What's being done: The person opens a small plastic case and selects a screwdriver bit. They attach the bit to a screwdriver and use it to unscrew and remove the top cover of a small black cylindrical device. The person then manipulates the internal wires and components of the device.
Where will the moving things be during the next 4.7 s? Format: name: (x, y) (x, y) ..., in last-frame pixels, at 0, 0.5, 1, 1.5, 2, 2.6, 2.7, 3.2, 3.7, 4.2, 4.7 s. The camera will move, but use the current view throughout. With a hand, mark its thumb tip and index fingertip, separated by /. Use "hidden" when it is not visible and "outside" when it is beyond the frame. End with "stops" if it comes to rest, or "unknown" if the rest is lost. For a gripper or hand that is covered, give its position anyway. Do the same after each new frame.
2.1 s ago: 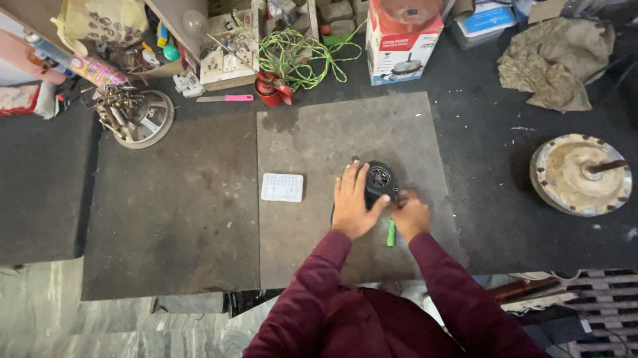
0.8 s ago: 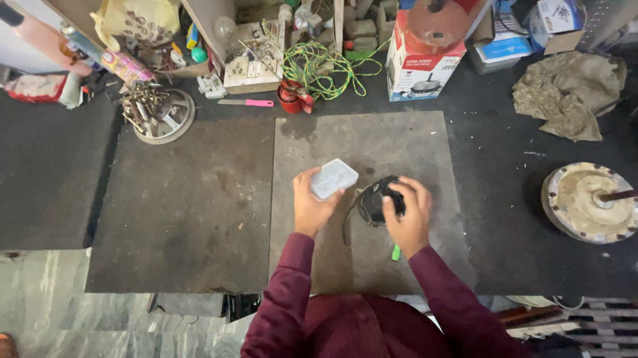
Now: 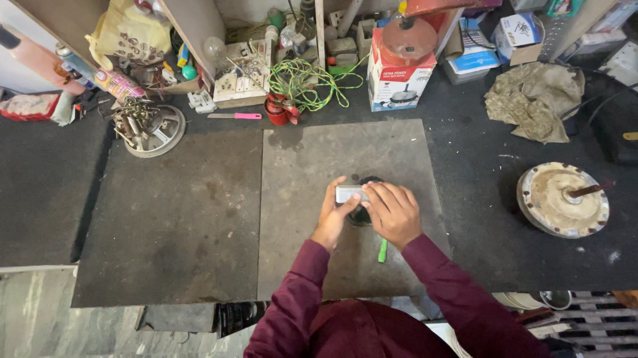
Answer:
clear plastic bit case: (352, 194) (340, 196) (355, 202) (361, 196) (318, 202) (317, 214) stops
left hand: (356, 196)/(345, 177) (346, 205)/(328, 177) (354, 232)/(332, 179) (346, 218)/(334, 178) (299, 209)/(294, 194) (307, 224)/(295, 211) (307, 225)/(293, 210) (314, 231)/(309, 220) stops
right hand: (365, 200)/(366, 186) (355, 192)/(352, 184) (369, 175)/(369, 168) (384, 175)/(374, 176) (338, 218)/(339, 204) (333, 235)/(330, 221) (333, 233)/(330, 220) (324, 227)/(324, 220) stops

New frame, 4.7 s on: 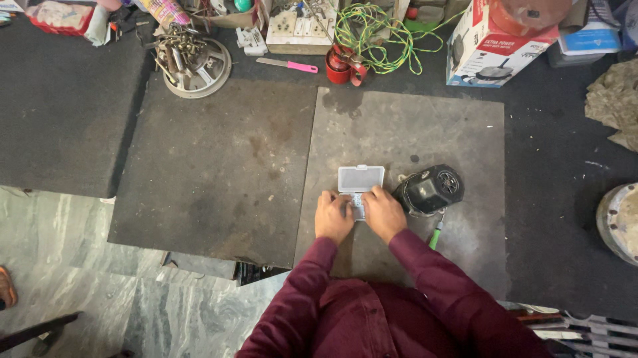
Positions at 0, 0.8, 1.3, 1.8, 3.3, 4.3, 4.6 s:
left hand: (348, 205)/(348, 199) (360, 206)/(360, 198) (366, 203)/(367, 194) (360, 208)/(365, 193) (351, 206)/(351, 196) stops

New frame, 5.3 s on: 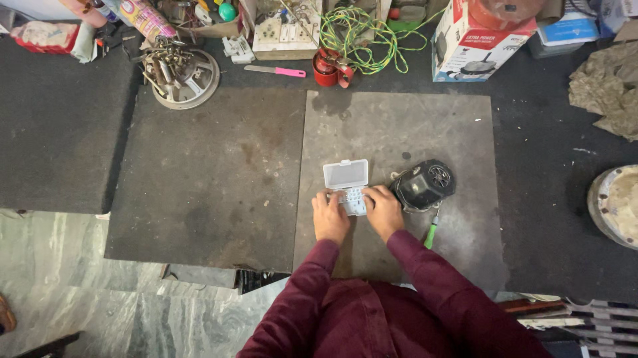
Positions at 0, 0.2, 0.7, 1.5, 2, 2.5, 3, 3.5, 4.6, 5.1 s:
clear plastic bit case: (348, 188) (347, 186) (346, 186) (345, 185) (343, 185) (342, 185) (342, 184) (340, 183) (360, 185) (360, 185)
green-handled screwdriver: (433, 229) (433, 229) (433, 229) (433, 229) (433, 229) (433, 229) (433, 229) (433, 229) (433, 229) (446, 218)
left hand: (339, 208)/(342, 192) (341, 210)/(341, 193) (344, 208)/(345, 193) (341, 208)/(339, 192) (337, 207)/(335, 191) (332, 203)/(330, 195) (330, 206)/(326, 194) (327, 203)/(326, 195) (399, 210)/(398, 202) (409, 215)/(410, 211)
right hand: (365, 198)/(364, 190) (366, 196)/(364, 189) (361, 200)/(361, 195) (357, 198)/(355, 189) (350, 200)/(344, 190) (347, 201)/(343, 191) (342, 205)/(339, 197) (337, 202)/(336, 196) (416, 214)/(418, 209) (435, 227)/(445, 219)

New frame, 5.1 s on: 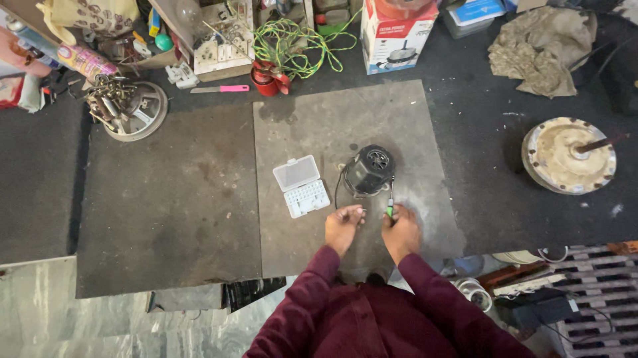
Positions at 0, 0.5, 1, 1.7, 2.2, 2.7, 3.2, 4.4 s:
green-handled screwdriver: (390, 206) (398, 204) (392, 197) (394, 190) (385, 180) (388, 184) (385, 178) (410, 143)
small metal screwdriver bit: (361, 211) (354, 184) (355, 176) (354, 175) (356, 155) (359, 159) (357, 163) (378, 164)
left hand: (359, 210)/(361, 207) (348, 184)/(350, 180) (347, 176)/(351, 172) (348, 174)/(352, 169) (356, 162)/(358, 152) (352, 156)/(357, 151) (352, 156)/(354, 156) (381, 183)/(363, 152)
right hand: (385, 217)/(393, 207) (394, 203)/(391, 199) (385, 194)/(382, 185) (386, 189)/(384, 181) (387, 173)/(378, 173) (376, 178)/(370, 172) (372, 178)/(369, 179) (394, 152)/(400, 142)

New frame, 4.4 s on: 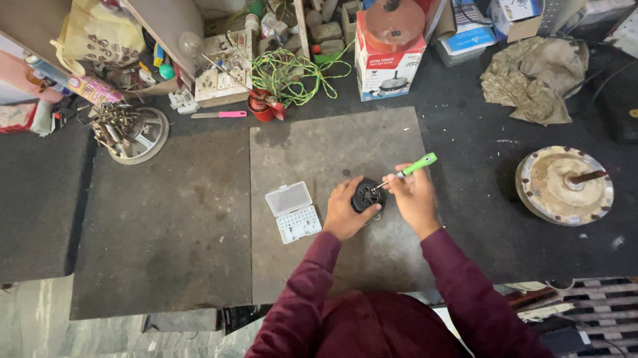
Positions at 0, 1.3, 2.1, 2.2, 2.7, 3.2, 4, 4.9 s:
black cylindrical device: (368, 198) (349, 200) (351, 199) (350, 199) (352, 201) (353, 199) (360, 199) (350, 198)
green-handled screwdriver: (407, 170) (382, 169) (361, 170) (360, 173) (356, 174) (358, 170) (372, 163) (370, 170)
small metal screwdriver bit: (375, 189) (354, 191) hidden hidden hidden hidden (361, 187) (352, 186)
left hand: (378, 209)/(360, 177) (359, 208)/(334, 179) (366, 209)/(340, 179) (366, 208)/(339, 179) (360, 200)/(350, 180) (365, 203)/(356, 188) (374, 217)/(345, 180) (363, 214)/(337, 180)
right hand: (392, 178)/(398, 168) (366, 178)/(371, 168) (353, 181)/(357, 171) (352, 183)/(354, 174) (349, 187)/(348, 179) (350, 174)/(356, 161) (364, 163)/(365, 156) (373, 148)/(381, 150)

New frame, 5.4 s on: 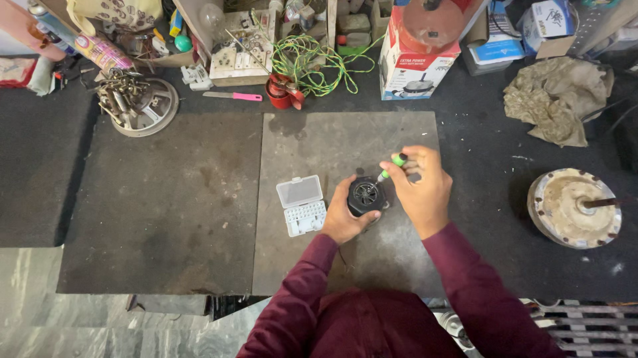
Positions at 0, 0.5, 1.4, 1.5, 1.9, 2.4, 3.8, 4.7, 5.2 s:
green-handled screwdriver: (392, 167) (398, 170) (406, 172) stops
small metal screwdriver bit: (376, 185) (379, 187) stops
right hand: (386, 162)/(406, 149) (399, 164)/(410, 152) (413, 164)/(422, 153) (416, 161)/(428, 154) (411, 164)/(426, 152) (411, 165)/(425, 155) (417, 165)/(426, 152) (409, 169)/(420, 150) (412, 166)/(421, 147)

